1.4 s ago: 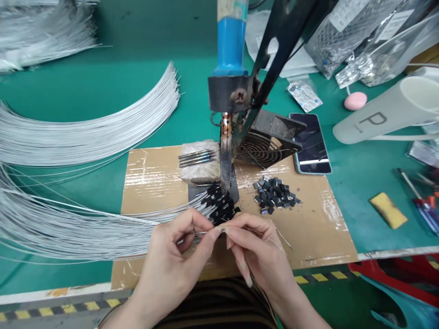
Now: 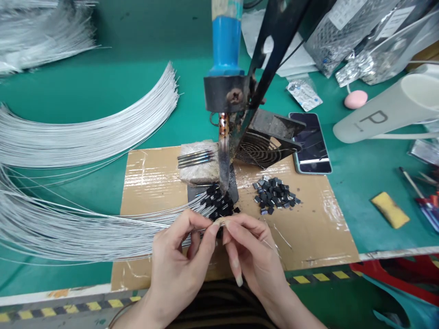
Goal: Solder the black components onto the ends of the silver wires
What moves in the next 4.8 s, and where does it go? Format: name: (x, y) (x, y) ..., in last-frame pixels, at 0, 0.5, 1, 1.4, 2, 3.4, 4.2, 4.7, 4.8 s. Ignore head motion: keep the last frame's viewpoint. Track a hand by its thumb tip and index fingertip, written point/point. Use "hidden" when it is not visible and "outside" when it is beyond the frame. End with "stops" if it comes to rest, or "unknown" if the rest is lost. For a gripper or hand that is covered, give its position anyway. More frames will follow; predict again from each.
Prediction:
thin solder wire: (268, 243) (266, 243) (264, 244) (264, 244) (263, 241) (272, 241) (266, 246) (300, 259) (298, 257)
left hand: (212, 226)/(212, 235) (213, 225)/(212, 234) (214, 225)/(214, 233) (213, 225)/(213, 232) (211, 219)/(209, 228) (214, 228)/(209, 239) (213, 227)/(211, 232) (211, 222)/(211, 223) (210, 222)/(211, 224)
right hand: (229, 222)/(222, 233) (229, 221)/(222, 232) (229, 219)/(223, 234) (230, 218)/(223, 233) (232, 219)/(222, 216) (229, 228)/(225, 234) (230, 223)/(223, 225) (266, 213)/(267, 209) (264, 212)/(264, 210)

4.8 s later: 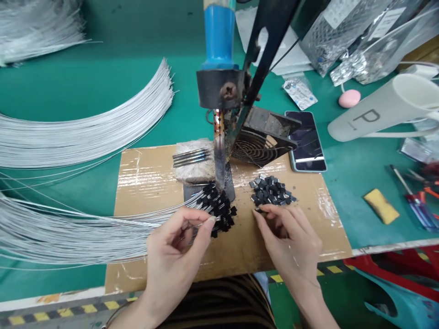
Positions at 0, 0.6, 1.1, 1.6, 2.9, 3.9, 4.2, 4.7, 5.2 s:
small bunch of silver wires: (99, 218) (97, 217) (100, 216) (100, 216) (103, 212) (104, 205) (123, 206) (130, 207) (128, 206)
thin solder wire: (294, 254) (300, 243) (279, 236) (272, 238) (267, 239) (273, 222) hidden hidden hidden
small black component: (259, 209) (257, 209) (237, 210) (217, 214) (220, 217) (213, 203) (205, 197) stops
left hand: (207, 222)/(207, 223) (205, 219)/(205, 223) (206, 219)/(206, 223) (208, 219)/(209, 223) (212, 218)/(214, 226) (209, 205)/(207, 211) (202, 203)/(199, 204) (199, 201)/(199, 201) (200, 204)/(195, 201)
right hand: (260, 211)/(261, 208) (258, 213)/(260, 209) (240, 211)/(236, 207) (231, 212)/(227, 207) (226, 213)/(220, 210) (281, 203)/(281, 224) (361, 189)/(333, 186) (320, 181)/(308, 177) (319, 181)/(308, 177)

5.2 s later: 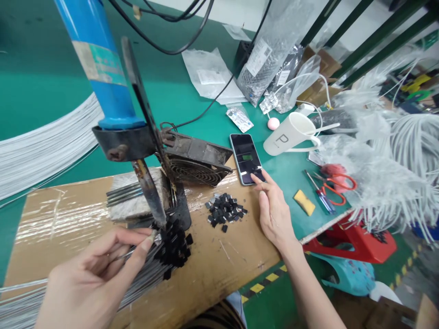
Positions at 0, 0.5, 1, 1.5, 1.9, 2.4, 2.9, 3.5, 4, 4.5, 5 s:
small bunch of silver wires: (24, 285) (16, 288) outside outside outside outside outside outside outside outside outside
left hand: (150, 245)/(144, 242) (153, 248)/(146, 244) (154, 244)/(148, 250) (154, 243)/(149, 252) (156, 243)/(151, 251) (156, 242)/(149, 247) (156, 242)/(150, 247) (155, 243)/(152, 250) (157, 243)/(155, 252) (158, 240)/(156, 248) (158, 240)/(156, 247)

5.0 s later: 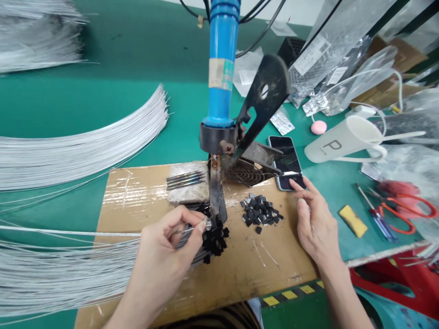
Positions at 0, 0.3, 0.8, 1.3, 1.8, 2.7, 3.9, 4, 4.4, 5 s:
thin solder wire: hidden hidden hidden hidden (263, 236) (249, 254) (251, 255) stops
right hand: (298, 201)/(293, 199) (299, 201)/(293, 200) (299, 202)/(293, 199) (301, 202)/(294, 199) (272, 230)/(263, 236) (228, 234)/(235, 247) stops

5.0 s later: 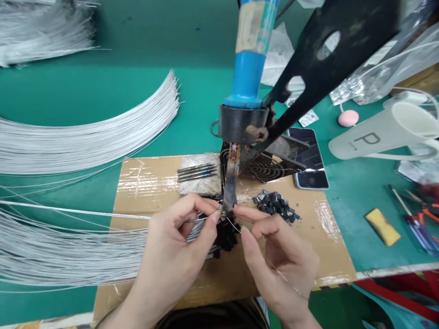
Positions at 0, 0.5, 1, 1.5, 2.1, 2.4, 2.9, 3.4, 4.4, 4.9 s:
thin solder wire: (265, 259) (264, 259) (265, 260) (265, 261) (265, 261) (265, 260) (265, 260) (265, 262) (263, 268) (264, 267)
right hand: (242, 232)/(249, 248) (242, 233)/(247, 247) (242, 233)/(246, 246) (241, 234)/(246, 247) (241, 232)/(244, 246) (240, 232)/(244, 245) (240, 233)/(245, 246) (239, 233)/(242, 245) stops

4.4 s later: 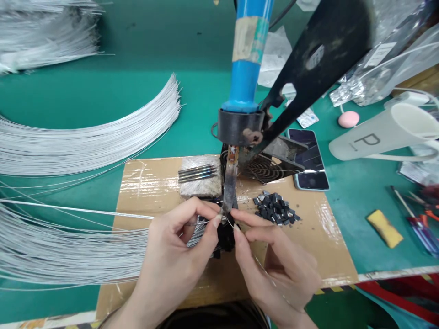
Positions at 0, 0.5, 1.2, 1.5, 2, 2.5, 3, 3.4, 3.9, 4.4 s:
small bunch of silver wires: (97, 212) (95, 212) (95, 212) (94, 212) (94, 211) (94, 212) (92, 214) (93, 213) (93, 213) (89, 218)
thin solder wire: (263, 268) (263, 267) (263, 266) (263, 266) (263, 264) (263, 266) (262, 263) (262, 261) (262, 262) (278, 257)
right hand: (240, 233)/(239, 244) (240, 233)/(240, 244) (239, 232)/(239, 242) (239, 231)/(238, 241) (241, 229)/(239, 240) (240, 230)/(238, 243) (239, 229)/(238, 240) (240, 228)/(237, 238) (239, 229)/(239, 241) (256, 225)/(259, 230)

